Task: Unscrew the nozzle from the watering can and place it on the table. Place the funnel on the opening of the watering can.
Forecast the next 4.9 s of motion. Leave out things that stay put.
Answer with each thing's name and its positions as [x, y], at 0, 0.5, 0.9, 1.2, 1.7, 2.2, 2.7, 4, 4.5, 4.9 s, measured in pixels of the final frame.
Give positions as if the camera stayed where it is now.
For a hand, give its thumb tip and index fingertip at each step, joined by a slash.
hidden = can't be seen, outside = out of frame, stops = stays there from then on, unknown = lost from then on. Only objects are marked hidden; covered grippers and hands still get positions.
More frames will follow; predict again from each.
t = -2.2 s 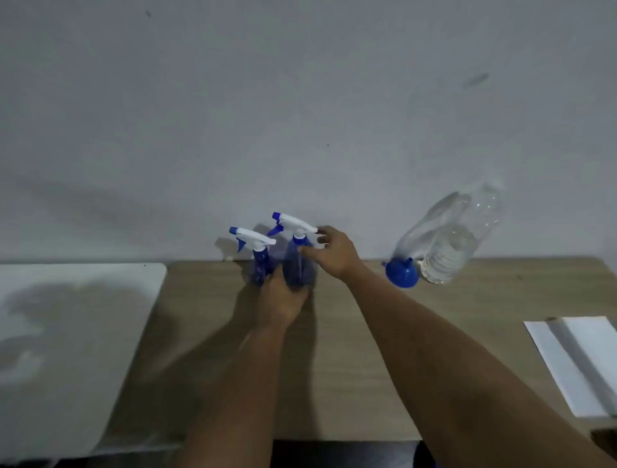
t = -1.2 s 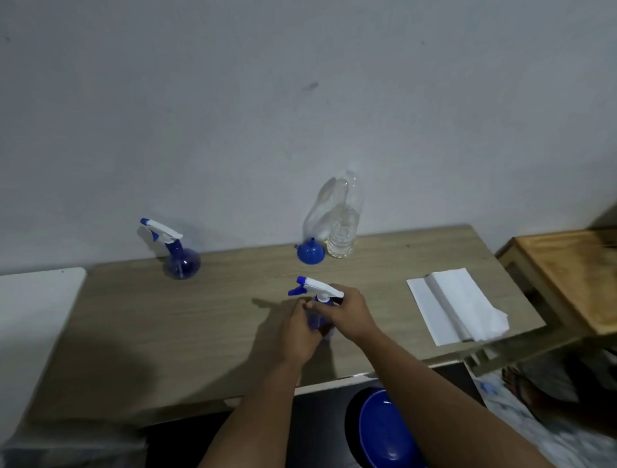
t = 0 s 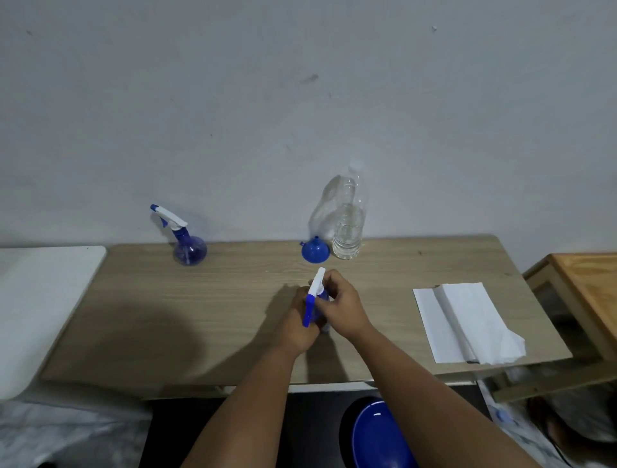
translucent blue spray bottle body: [321, 313] [313, 315] [307, 312] [306, 312] [304, 311] [304, 309] [307, 306] [288, 314] stops
white and blue spray nozzle: [314, 290] [313, 293] [309, 292] [309, 292] [308, 291] [310, 284] [351, 237] [338, 313] stops
blue funnel: [315, 250] [315, 250] [315, 250] [315, 250] [315, 250] [315, 250] [315, 250] [308, 246] [305, 256] [310, 263]
left hand: [322, 317]/[319, 304] [319, 318]/[316, 301] [320, 318]/[313, 299] [316, 320]/[310, 300] [316, 316]/[311, 299] [312, 318]/[309, 300] [321, 320]/[309, 296] [300, 324]/[286, 306] [299, 322]/[289, 298] [300, 322]/[289, 299]
right hand: [314, 301]/[315, 290] [306, 303]/[312, 285] [311, 303]/[305, 288] [308, 302]/[304, 286] [308, 301]/[304, 286] [308, 294]/[302, 279] [352, 249]/[358, 259] [309, 252]/[314, 234] [304, 264]/[315, 248] [314, 265]/[316, 249]

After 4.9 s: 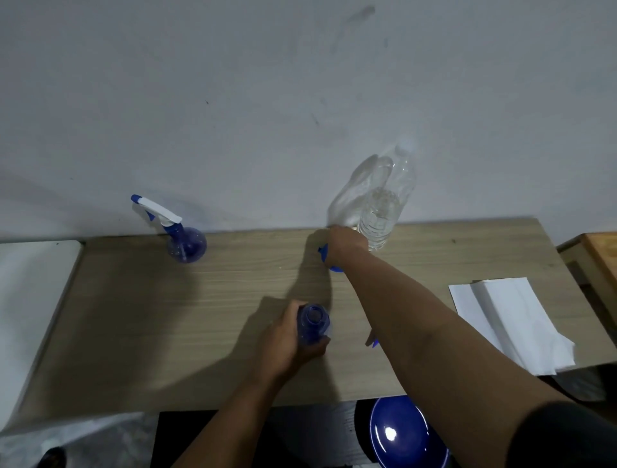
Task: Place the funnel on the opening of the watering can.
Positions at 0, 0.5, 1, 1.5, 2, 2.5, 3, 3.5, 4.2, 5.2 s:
translucent blue spray bottle body: [312, 324] [314, 325] [313, 325] [295, 319] [284, 311] [284, 311] [299, 314] [339, 311] stops
blue funnel: [330, 258] [333, 260] [289, 245] [290, 246] [291, 261] [286, 261] [325, 246] [357, 278] [353, 277] [359, 279]
left hand: [329, 340]/[313, 311] [333, 343]/[311, 314] [336, 347]/[311, 319] [314, 338]/[293, 310] [301, 329]/[283, 301] [303, 331]/[283, 301] [319, 334]/[295, 309] [357, 324]/[337, 305] [355, 324]/[340, 303] [359, 327]/[333, 300]
right hand: [335, 260]/[336, 239] [321, 270]/[334, 249] [339, 270]/[343, 264] [285, 237]/[313, 241] [263, 243]/[293, 255] [271, 282]/[294, 248] [304, 266]/[326, 226] [339, 308]/[346, 248] [335, 309]/[341, 246] [345, 306]/[345, 257]

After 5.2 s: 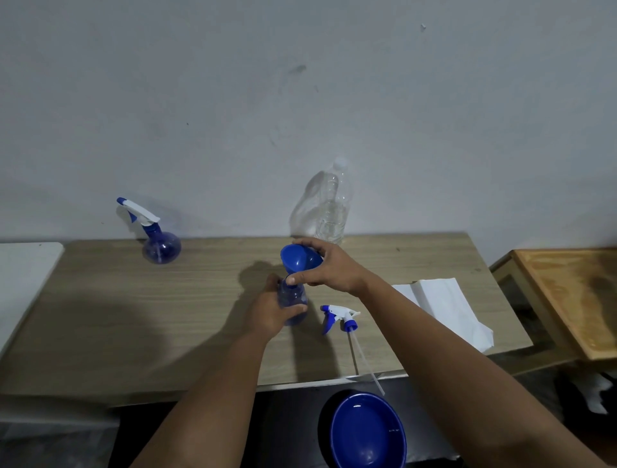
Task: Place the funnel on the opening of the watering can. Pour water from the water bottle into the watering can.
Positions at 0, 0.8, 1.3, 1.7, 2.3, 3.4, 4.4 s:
blue funnel: [300, 259] [291, 267] stops
clear plastic water bottle: [334, 204] [334, 204] [331, 208] [349, 227] [375, 264] stops
white bottle cap: [341, 163] [341, 163] [338, 163] [371, 185] [399, 216] [402, 217] [383, 330]
left hand: [307, 309]/[287, 288] [272, 311]/[267, 284] [335, 210]/[320, 181] [376, 215]/[359, 188] [404, 250]/[387, 223] [402, 250]/[385, 222] [408, 253]/[380, 211]
right hand: [289, 280]/[293, 246] [317, 227]/[327, 222] [327, 175]/[338, 162] [363, 189]/[365, 187] [385, 226]/[394, 221] [390, 227]/[395, 214] [390, 310]/[398, 292]

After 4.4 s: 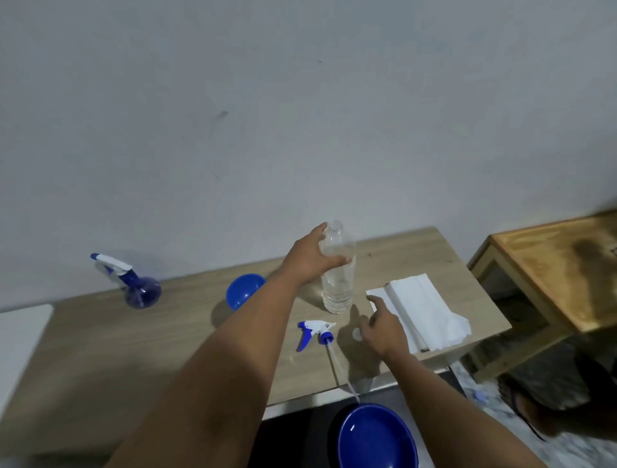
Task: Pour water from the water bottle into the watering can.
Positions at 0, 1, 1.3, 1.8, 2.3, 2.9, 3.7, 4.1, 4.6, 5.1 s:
clear plastic water bottle: [337, 270] [337, 263] [324, 265] [296, 330] [324, 361] [329, 366] [329, 370] [325, 366] stops
left hand: [353, 259]/[327, 224] [266, 326]/[246, 280] [264, 323]/[244, 283] [259, 326]/[241, 287] [259, 324]/[241, 286] [258, 323]/[241, 286] [255, 324]/[233, 284] [253, 327]/[239, 291] stops
right hand: [360, 315]/[367, 297] [323, 255]/[341, 249] [313, 249]/[331, 238] [269, 295]/[280, 269] [281, 328]/[290, 297] [283, 336]/[291, 301] [282, 341]/[291, 306] [277, 339]/[287, 302] [276, 339]/[286, 301] [278, 343]/[289, 306]

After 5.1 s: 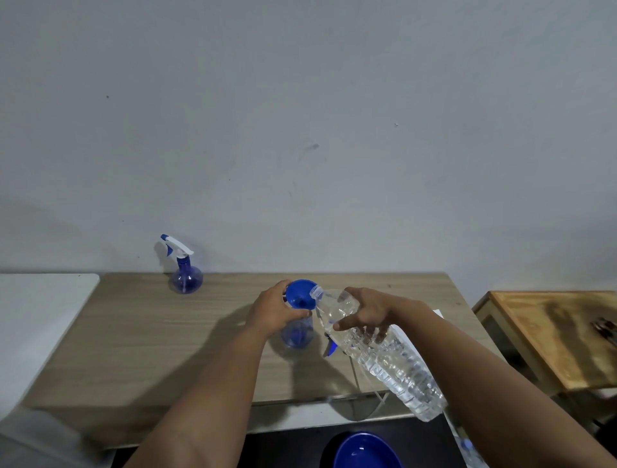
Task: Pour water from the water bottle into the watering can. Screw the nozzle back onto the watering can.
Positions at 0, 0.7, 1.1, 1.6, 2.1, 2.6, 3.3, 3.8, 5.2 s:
blue funnel: [301, 294] [301, 296] [301, 297] [303, 297] [304, 297] [304, 295] [304, 296] [296, 298] [314, 304]
clear plastic water bottle: [378, 353] [380, 357] [381, 358] [382, 315] [369, 275] [363, 278] [364, 265] stops
left hand: [312, 317]/[297, 286] [311, 318]/[297, 288] [311, 320]/[300, 291] [313, 319]/[300, 291] [312, 319]/[300, 291] [314, 318]/[300, 289] [311, 324]/[294, 294] [315, 325]/[301, 315] [303, 329]/[304, 308]
right hand: [337, 330]/[342, 304] [339, 333]/[342, 308] [338, 333]/[343, 306] [366, 290]/[377, 267] [360, 269]/[378, 256] [349, 282]/[375, 258] [332, 290]/[335, 289] [291, 314]/[298, 286] [305, 320]/[318, 304]

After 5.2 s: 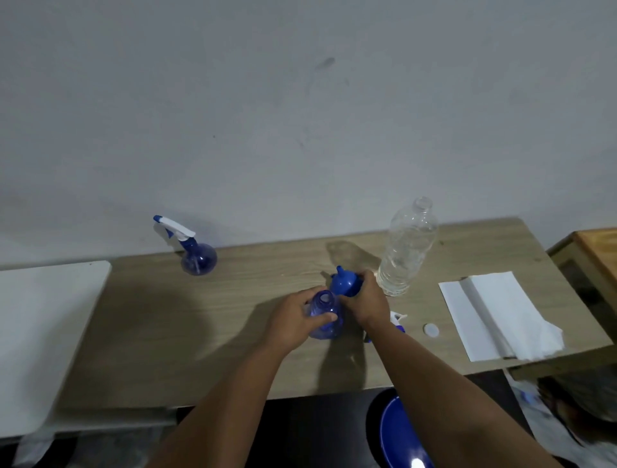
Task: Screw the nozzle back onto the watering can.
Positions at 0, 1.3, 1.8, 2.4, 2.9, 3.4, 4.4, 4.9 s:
translucent blue spray bottle body: [325, 316] [328, 324] [327, 326] [327, 332] [326, 334] [327, 334] [330, 338] [332, 340]
white and blue spray nozzle: [395, 319] [331, 233] [330, 230] [323, 300] [321, 307] [322, 307] stops
blue funnel: [345, 282] [354, 294] stops
left hand: [333, 322]/[332, 296] [333, 330]/[329, 309] [334, 331]/[333, 306] [325, 327]/[327, 306] [313, 315]/[324, 310] [314, 323]/[321, 306] [309, 329]/[317, 305] [330, 341]/[327, 315]
right hand: [336, 302]/[351, 280] [333, 242]/[331, 231] [328, 235]/[327, 222] [327, 312]/[321, 298] [322, 318]/[324, 296] [327, 317]/[326, 302] [329, 323]/[324, 303] [333, 320]/[329, 308]

